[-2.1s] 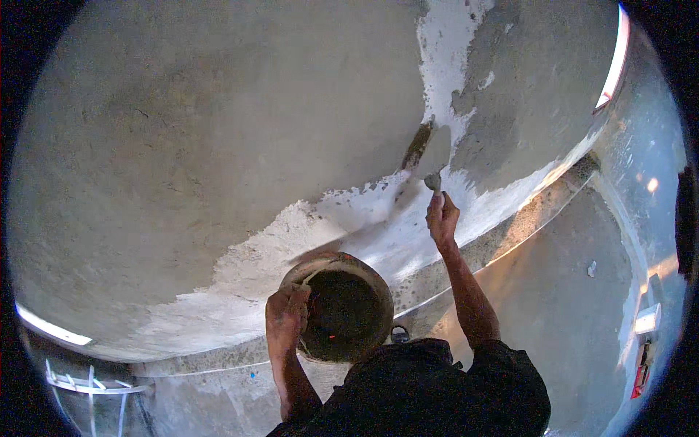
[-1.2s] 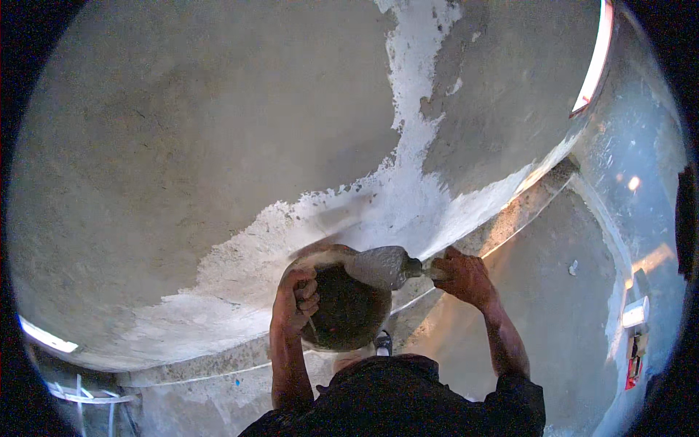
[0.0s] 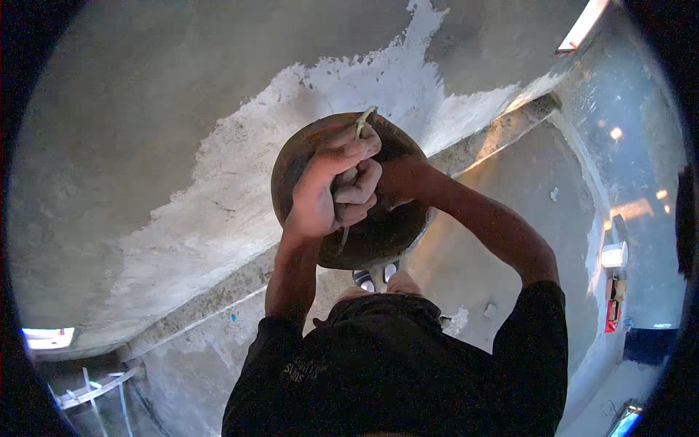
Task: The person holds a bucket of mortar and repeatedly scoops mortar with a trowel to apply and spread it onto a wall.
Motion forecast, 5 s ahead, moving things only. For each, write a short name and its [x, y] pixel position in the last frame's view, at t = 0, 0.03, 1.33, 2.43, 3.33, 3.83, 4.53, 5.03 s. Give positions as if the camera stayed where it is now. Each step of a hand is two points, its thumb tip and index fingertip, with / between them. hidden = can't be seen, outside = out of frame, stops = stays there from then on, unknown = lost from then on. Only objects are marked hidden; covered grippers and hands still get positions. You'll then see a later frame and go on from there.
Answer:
round dark mortar bucket: [353, 191] [356, 191] [399, 125] [345, 148] [339, 151] [343, 153] [336, 155] [335, 155]
pointed metal trowel: hidden hidden [427, 116] [402, 81] [388, 67] [397, 70] [386, 65] [393, 68]
left hand: [350, 136]/[367, 154] [356, 136]/[368, 155] [361, 89]/[364, 110] [311, 125]/[310, 136] [300, 130]/[304, 143] [305, 130]/[305, 147] [302, 136]/[301, 152] [303, 141]/[303, 152]
right hand: [384, 203]/[389, 190] [381, 204]/[384, 189] [448, 159]/[436, 145] [403, 108]/[398, 113] [384, 98]/[389, 102] [395, 99]/[394, 105] [387, 96]/[390, 98] [395, 98]/[396, 102]

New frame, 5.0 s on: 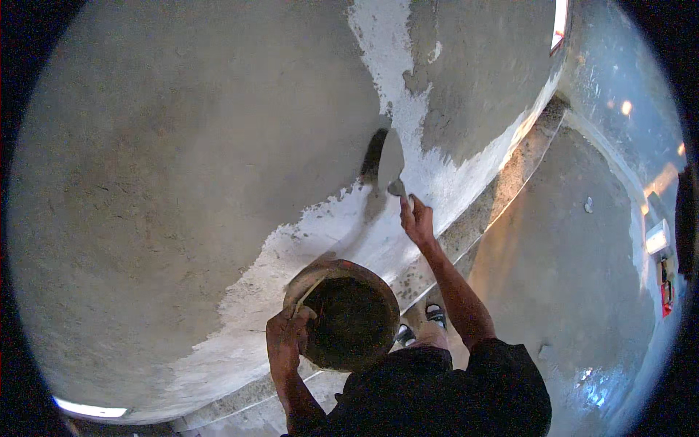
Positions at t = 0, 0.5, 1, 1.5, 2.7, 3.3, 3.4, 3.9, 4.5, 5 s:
round dark mortar bucket: [343, 316] [346, 318] [346, 318] [349, 320] [361, 313] [432, 285] [445, 284] [466, 289] [457, 304] [445, 281]
pointed metal trowel: [392, 166] [375, 199] [357, 223] [361, 196] [448, 220] [462, 267] [466, 273] hidden hidden [451, 270]
left hand: [308, 312]/[312, 316] [310, 312]/[314, 316] [311, 311]/[315, 315] [313, 307]/[318, 316] [338, 306]/[336, 315] [393, 276]/[392, 290] [400, 274]/[402, 285] [436, 260]/[439, 271] [447, 248]/[451, 259] [380, 257]/[403, 254]
right hand: [401, 204]/[404, 202] [391, 227]/[397, 229] [375, 246]/[381, 237] [380, 223]/[384, 221] [456, 255]/[465, 255] [510, 246]/[505, 227] [499, 242]/[492, 225] [446, 249]/[444, 246] [454, 291]/[440, 280] [495, 266]/[491, 260]

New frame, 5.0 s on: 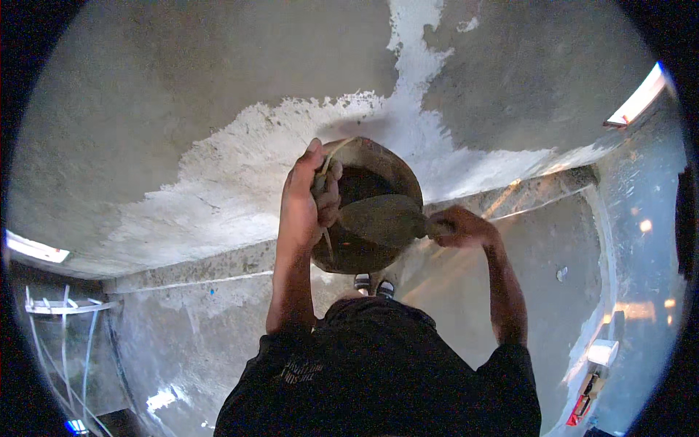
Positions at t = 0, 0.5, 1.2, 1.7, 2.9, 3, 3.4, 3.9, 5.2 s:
round dark mortar bucket: [362, 205] [362, 213] [313, 206] [297, 206] [295, 207] [295, 209] [295, 211] [295, 212] [297, 207]
pointed metal trowel: [389, 221] [436, 187] [388, 138] [395, 132] [378, 128] [395, 119] [346, 139] [359, 138] [379, 129]
left hand: [309, 147]/[337, 163] [309, 155]/[326, 178] [263, 170]/[280, 176] [252, 176]/[264, 186] [251, 182]/[264, 188] [249, 184]/[262, 190] [253, 183]/[264, 191] [252, 185]/[261, 189] [259, 178]/[271, 187]
right hand: [431, 241]/[431, 235] [444, 237]/[439, 224] [393, 173]/[386, 182] [388, 162]/[382, 170] [372, 156]/[372, 160] [383, 145]/[381, 148] [352, 165]/[361, 163] [361, 160]/[366, 163] [370, 159]/[378, 163]

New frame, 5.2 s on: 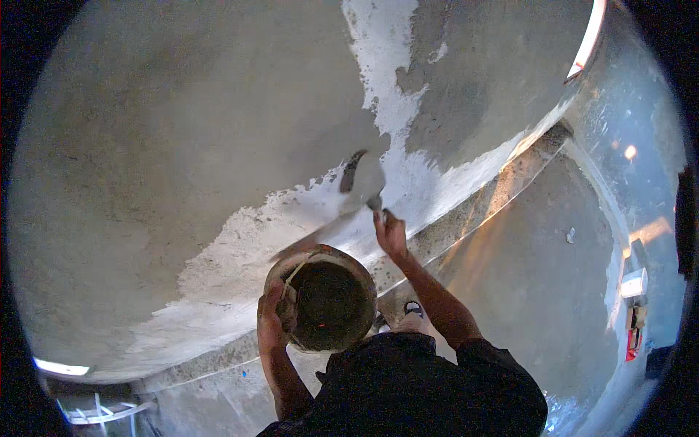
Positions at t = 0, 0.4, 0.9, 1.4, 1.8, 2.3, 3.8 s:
pointed metal trowel: [370, 182] [356, 204] [343, 182] [373, 156] [401, 187] [396, 188] hidden
left hand: [274, 283]/[288, 285] [273, 286]/[286, 290] [276, 284]/[290, 287] [276, 283]/[288, 283] [279, 282]/[290, 281] [283, 286]/[291, 284] [264, 260]/[293, 269]
right hand: [371, 217]/[379, 217] [367, 227]/[374, 228] [355, 212]/[361, 210] [380, 188]/[387, 186] [402, 212]/[408, 214] [400, 215]/[406, 218] [341, 269]/[343, 263]

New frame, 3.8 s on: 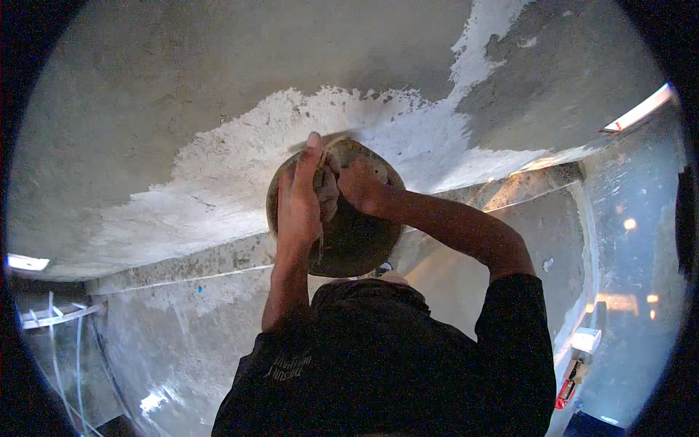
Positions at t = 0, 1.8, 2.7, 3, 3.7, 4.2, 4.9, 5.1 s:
round dark mortar bucket: [337, 209] [351, 205] [378, 206] [373, 212] [358, 223] [363, 219] [356, 228] [351, 229]
pointed metal trowel: hidden [388, 195] [443, 141] [437, 137] [403, 122] [421, 112] [421, 117] [361, 122]
left hand: [307, 143]/[330, 167] [295, 134]/[329, 163] [294, 152]/[332, 180] [289, 165]/[326, 189] [275, 181]/[314, 195] [278, 182]/[320, 194] [272, 191]/[313, 200] [270, 192]/[310, 200]
right hand: [350, 198]/[354, 193] [421, 236]/[417, 217] [441, 177]/[431, 179] [435, 173]/[428, 174] [391, 153]/[399, 154] [404, 143]/[401, 145] [406, 147]/[401, 153] [365, 164]/[372, 155]

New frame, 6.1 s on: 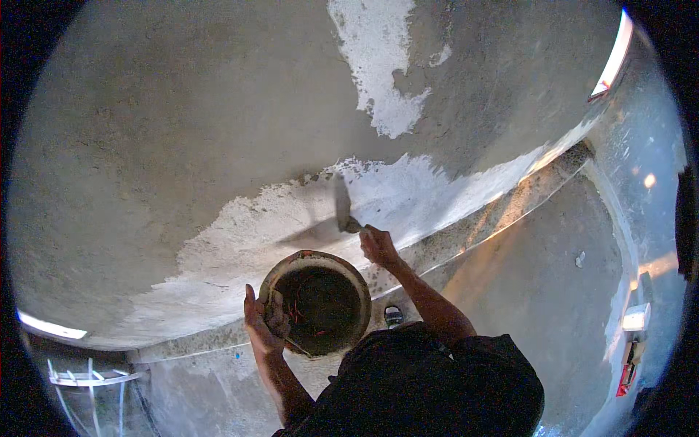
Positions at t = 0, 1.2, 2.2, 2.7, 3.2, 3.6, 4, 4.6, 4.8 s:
round dark mortar bucket: [316, 304] [330, 301] [320, 304] [314, 303] [321, 301] [318, 310] [306, 317] [290, 324] [290, 323]
pointed metal trowel: [344, 206] [400, 161] [336, 195] [320, 195] [385, 170] [372, 180] [293, 211] [320, 182] [320, 195]
left hand: [244, 287]/[278, 281] [257, 285]/[290, 289] [248, 290]/[278, 286] [248, 289]/[274, 283] [251, 292]/[276, 288] [253, 295]/[277, 300] [243, 308]/[265, 304] [228, 313]/[248, 306] [229, 310]/[250, 306]
right hand: [359, 237]/[361, 237] [398, 197]/[400, 197] [349, 226]/[354, 217] [336, 225]/[342, 217] [371, 202]/[372, 208] [369, 214]/[373, 219] [314, 239]/[320, 230] [325, 218]/[330, 212] [332, 227]/[338, 220]

